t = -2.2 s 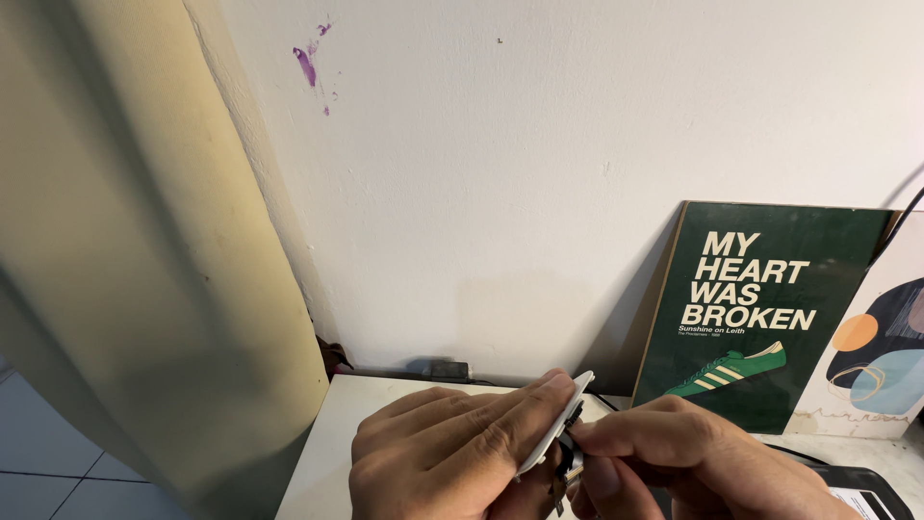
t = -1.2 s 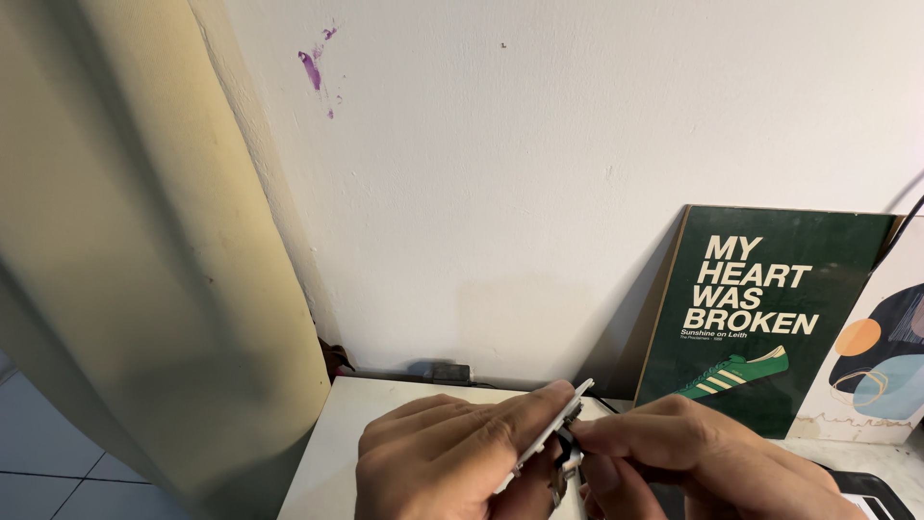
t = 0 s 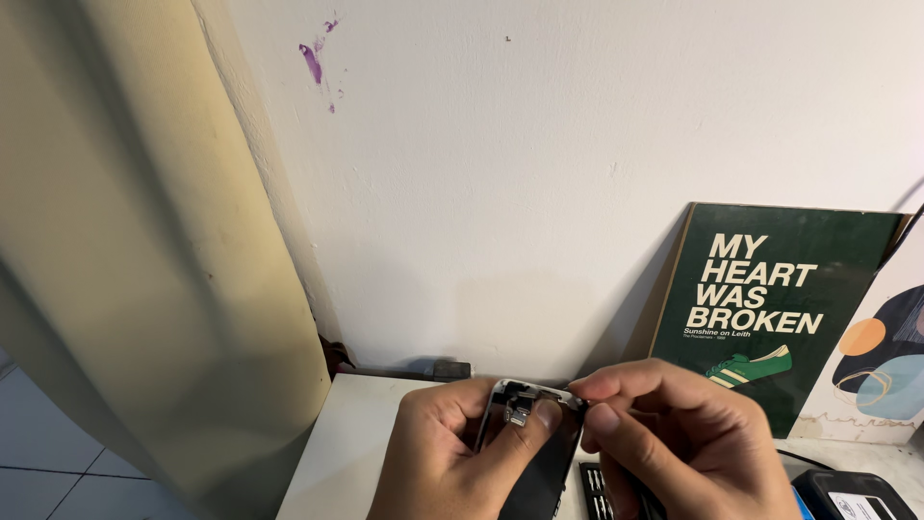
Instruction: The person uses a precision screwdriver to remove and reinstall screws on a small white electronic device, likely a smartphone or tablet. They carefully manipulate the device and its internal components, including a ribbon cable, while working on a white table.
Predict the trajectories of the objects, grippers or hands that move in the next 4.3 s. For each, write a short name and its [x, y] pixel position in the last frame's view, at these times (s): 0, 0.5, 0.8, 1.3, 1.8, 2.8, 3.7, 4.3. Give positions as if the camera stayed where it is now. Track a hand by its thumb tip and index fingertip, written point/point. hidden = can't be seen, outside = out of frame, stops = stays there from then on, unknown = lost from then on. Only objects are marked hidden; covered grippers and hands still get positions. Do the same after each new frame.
white smartphone screen assembly: [536, 459] [547, 440] [554, 452] [566, 472] [566, 475] stops
black precision screwdriver: [642, 494] [680, 386] [681, 398] [692, 412] [688, 415] [676, 418] [669, 426] [671, 429]
left hand: [552, 413]/[557, 428] [557, 371]/[564, 406] [574, 381]/[574, 420] [593, 423]/[556, 472] [593, 428]/[564, 471] [585, 445]/[536, 485] [560, 424]/[544, 473] [559, 418]/[540, 480]
right hand: [602, 410]/[595, 395] [626, 377]/[607, 353] [621, 373]/[602, 359] [630, 403]/[603, 394] [626, 408]/[606, 397] [621, 430]/[592, 414] [615, 431]/[593, 407] [619, 437]/[591, 412]

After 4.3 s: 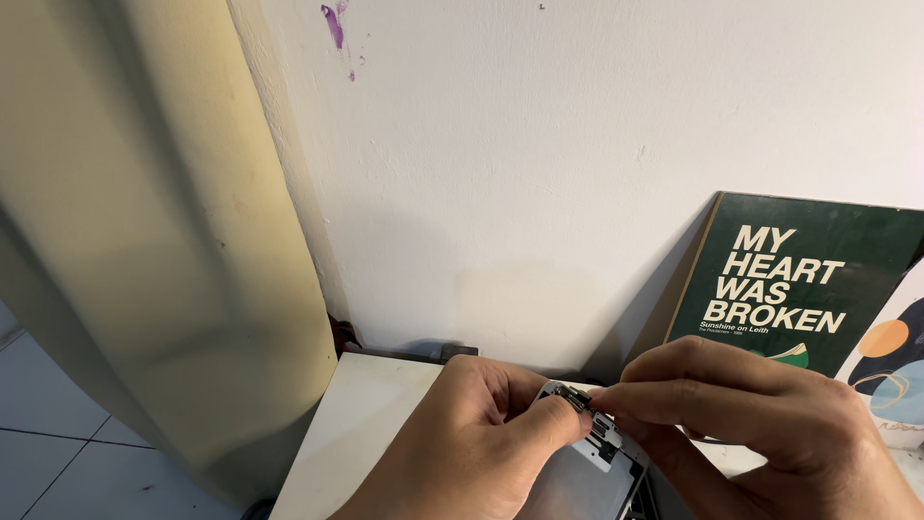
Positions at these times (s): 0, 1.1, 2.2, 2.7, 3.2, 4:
white smartphone screen assembly: [575, 474] [574, 482] [559, 451] [565, 451] [573, 454] [564, 439]
black precision screwdriver: [690, 429] [698, 424] [662, 441] [667, 455] [658, 455] [662, 447]
left hand: [575, 413]/[554, 475] [574, 425]/[577, 464] [549, 381]/[568, 391] [553, 381]/[573, 390] [562, 393]/[581, 402] [557, 387]/[572, 358]
right hand: [634, 435]/[606, 408] [633, 428]/[612, 426] [638, 439]/[640, 387] [648, 471]/[638, 413] [642, 464]/[638, 408] [622, 444]/[650, 389]

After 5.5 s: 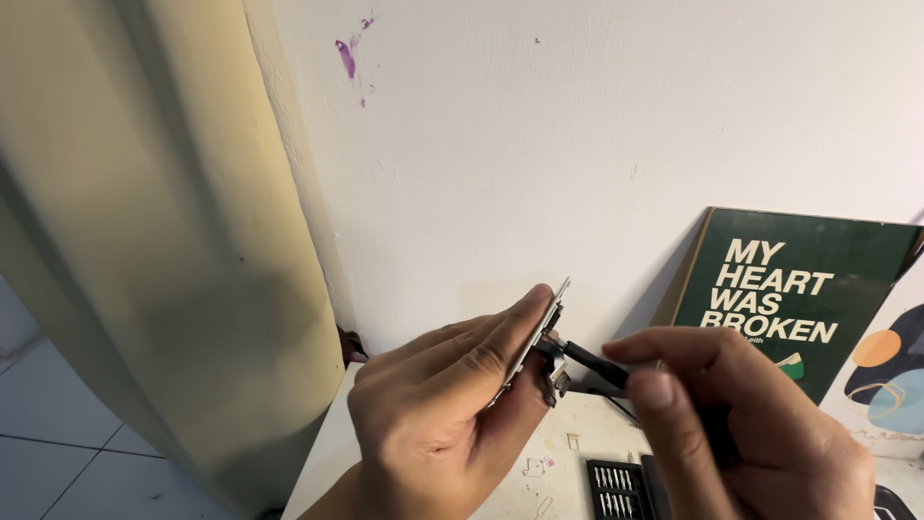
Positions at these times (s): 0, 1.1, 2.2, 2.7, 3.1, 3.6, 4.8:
white smartphone screen assembly: [533, 347] [570, 304] [580, 308] [579, 325] [579, 341] [577, 353] [582, 352]
black precision screwdriver: [642, 393] [691, 349] [686, 374] [687, 407] [681, 418] [676, 430] [679, 438]
left hand: [525, 353]/[532, 283] [566, 317]/[578, 233] [569, 329]/[584, 251] [594, 342]/[587, 269] [602, 363]/[587, 281] [601, 377]/[587, 295] [601, 381]/[587, 295]
right hand: [646, 364]/[636, 357] [650, 330]/[678, 316] [670, 346]/[667, 353] [644, 373]/[660, 371] [638, 374]/[649, 363] [641, 394]/[645, 386] [636, 387]/[633, 391]

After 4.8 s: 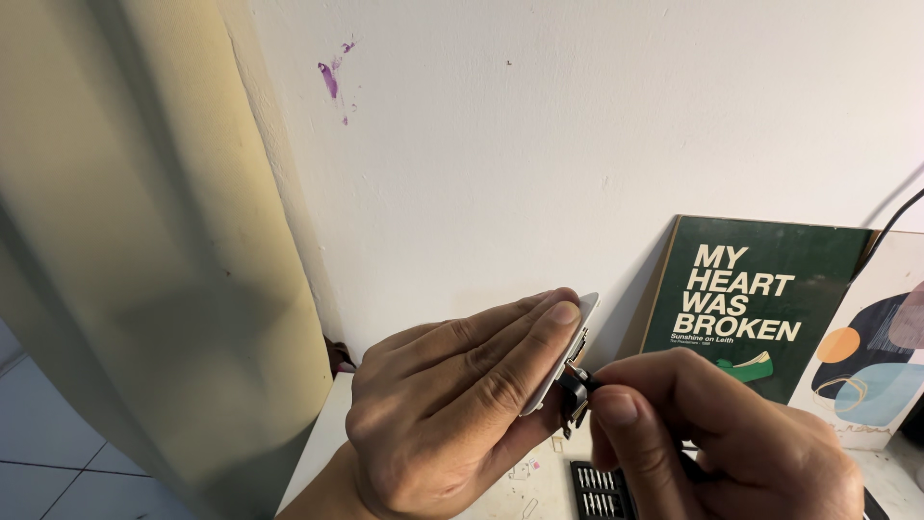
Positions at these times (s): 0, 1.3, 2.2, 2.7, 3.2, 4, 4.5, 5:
white smartphone screen assembly: [563, 358] [570, 355] [601, 402] [583, 411] [573, 371] [577, 375] [558, 370] [564, 375]
black precision screwdriver: [660, 438] [668, 414] [701, 436] [695, 445] [679, 373] [682, 374] [675, 395] [677, 398]
left hand: [582, 385]/[566, 305] [568, 373]/[566, 297] [615, 484]/[612, 320] [608, 486]/[615, 384] [614, 448]/[613, 346] [610, 460]/[612, 349] [599, 457]/[555, 384] [609, 459]/[563, 392]
right hand: [619, 390]/[616, 394] [618, 370]/[622, 365] [646, 406]/[635, 379] [639, 423]/[631, 410] [648, 385]/[646, 353] [646, 396]/[647, 361] [639, 393]/[651, 359] [630, 396]/[642, 363]

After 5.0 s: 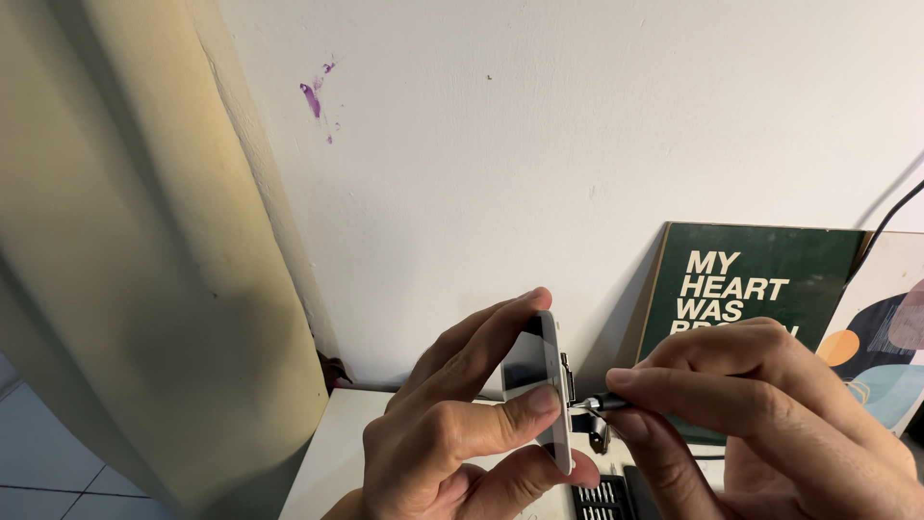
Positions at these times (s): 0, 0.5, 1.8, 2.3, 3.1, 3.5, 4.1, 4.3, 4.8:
white smartphone screen assembly: [546, 384] [547, 387] [548, 401] [547, 396] [541, 387] [543, 395] [547, 401] [552, 403] [553, 417]
black precision screwdriver: [660, 404] [663, 404] [670, 425] [708, 426] [679, 414] [682, 427] [684, 443] [682, 440] [670, 446]
left hand: [593, 468]/[543, 402] [592, 469]/[545, 404] [587, 470]/[547, 411] [576, 460]/[529, 399] [564, 457]/[524, 391] [566, 458]/[523, 398] [569, 462]/[527, 403] [568, 463]/[524, 402] [535, 460]/[513, 403]
right hand: [614, 403]/[624, 370] [615, 408]/[619, 373] [624, 424]/[623, 382] [654, 452]/[660, 427] [668, 439]/[649, 395] [654, 428]/[662, 392] [656, 427]/[658, 387] [657, 424]/[654, 382] [641, 451]/[663, 422]

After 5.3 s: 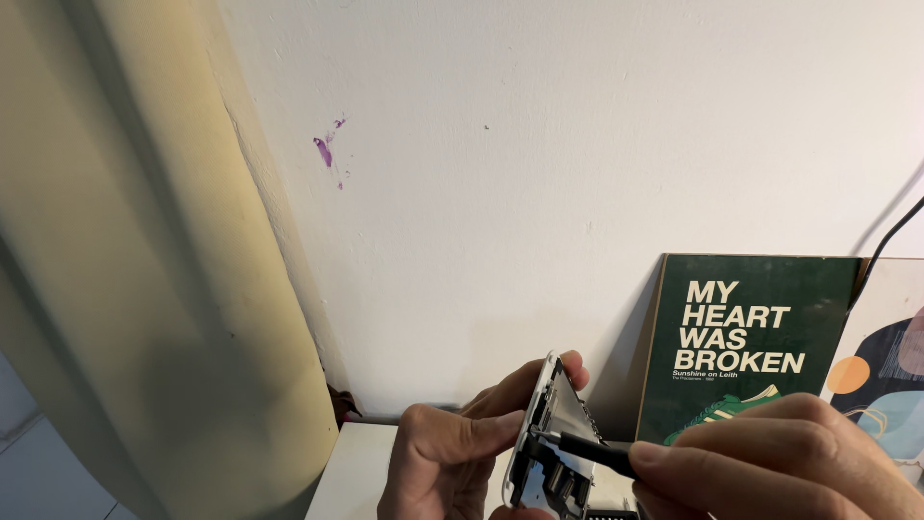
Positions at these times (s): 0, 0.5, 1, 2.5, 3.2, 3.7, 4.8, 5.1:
white smartphone screen assembly: [554, 436] [550, 436] [541, 418] [554, 442] [548, 436] [545, 434] [564, 464] [564, 468]
black precision screwdriver: [664, 474] [664, 467] [679, 455] [650, 471] [666, 484] [676, 480] [680, 500] [679, 508]
left hand: [536, 475]/[516, 428] [536, 470]/[514, 430] [546, 485]/[520, 414] [550, 495]/[516, 429] [540, 482]/[518, 431] [557, 506]/[533, 433] [560, 492]/[537, 488] [573, 492]/[541, 491]
right hand: [641, 483]/[647, 452] [642, 476]/[657, 451] [651, 488]/[652, 452] [637, 452]/[636, 419] [637, 481]/[645, 409] [632, 466]/[634, 435] [630, 495]/[636, 488] [642, 495]/[645, 487]

